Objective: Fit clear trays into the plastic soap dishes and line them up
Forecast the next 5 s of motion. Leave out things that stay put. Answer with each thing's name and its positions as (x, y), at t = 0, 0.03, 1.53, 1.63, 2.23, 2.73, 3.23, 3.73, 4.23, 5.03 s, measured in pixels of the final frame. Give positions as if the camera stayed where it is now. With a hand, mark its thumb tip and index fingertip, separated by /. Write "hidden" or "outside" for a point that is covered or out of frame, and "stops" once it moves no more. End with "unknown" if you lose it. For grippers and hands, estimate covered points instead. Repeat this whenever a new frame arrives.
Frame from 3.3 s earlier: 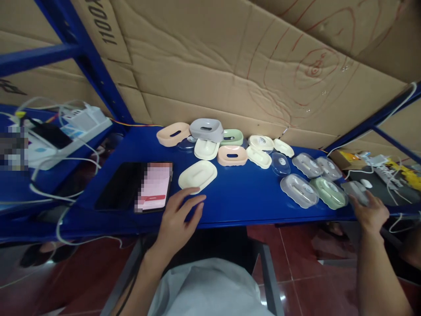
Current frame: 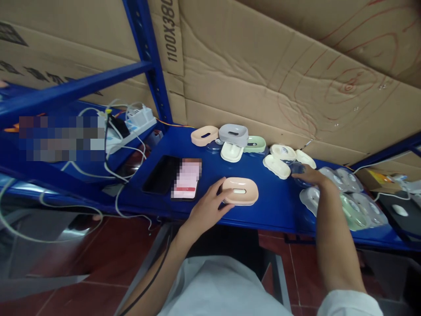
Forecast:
pink soap dish: (239, 190) (239, 191) (244, 194) (245, 195) (271, 183) (279, 178) stops
clear plastic tray: (299, 171) (300, 173) (245, 190) (246, 191) (271, 179) (275, 177) (280, 174) stops
cream soap dish base: (232, 152) (232, 152) (232, 152) (232, 152) (232, 152) (236, 166) (239, 194) (241, 202) (240, 203) (238, 201)
grey soap dish: (234, 133) (234, 133) (234, 133) (234, 133) (234, 133) (233, 136) (244, 162) (242, 190) (240, 191) (237, 189)
left hand: (230, 205)/(233, 192) (230, 205)/(234, 192) (231, 206)/(233, 183) (231, 205)/(235, 184) (228, 197)/(232, 183) (239, 181)/(236, 175) (227, 205)/(229, 201) (234, 208)/(233, 181) (233, 207)/(232, 193) (232, 203)/(234, 189)
right hand: (292, 173)/(297, 165) (294, 172)/(300, 164) (245, 210)/(238, 191) (246, 211)/(239, 192) (267, 190)/(270, 173) (245, 152)/(243, 138) (258, 178)/(251, 169) (251, 207)/(249, 193) (251, 204)/(246, 190) (251, 205)/(244, 193)

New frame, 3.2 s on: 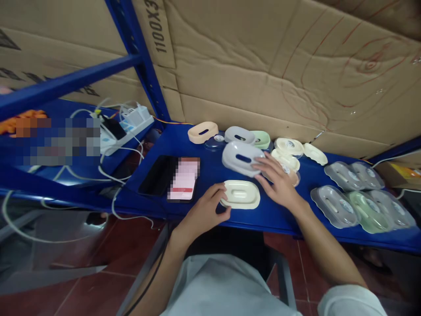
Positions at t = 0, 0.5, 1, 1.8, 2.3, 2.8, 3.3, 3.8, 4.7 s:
cream soap dish base: (239, 194) (242, 203) (241, 204) (238, 201) hidden hidden hidden hidden hidden
grey soap dish: (244, 159) (243, 190) (241, 191) (237, 189) (238, 189) (236, 191) (238, 193) (235, 188) (233, 188)
grey soap dish: (239, 136) (239, 136) (239, 136) (239, 136) (239, 142) (227, 155) (235, 163) stops
left hand: (227, 206)/(228, 202) (234, 209)/(232, 180) (234, 208)/(231, 193) (232, 203)/(234, 189) (233, 204)/(233, 191) (231, 205)/(230, 182) (232, 206)/(233, 195) stops
right hand: (259, 176)/(252, 167) (253, 207)/(250, 193) (253, 204)/(247, 190) (252, 206)/(245, 193) (242, 155)/(242, 148) (238, 167)/(236, 161) (298, 158)/(290, 156) (269, 154)/(264, 151) (281, 145)/(289, 135)

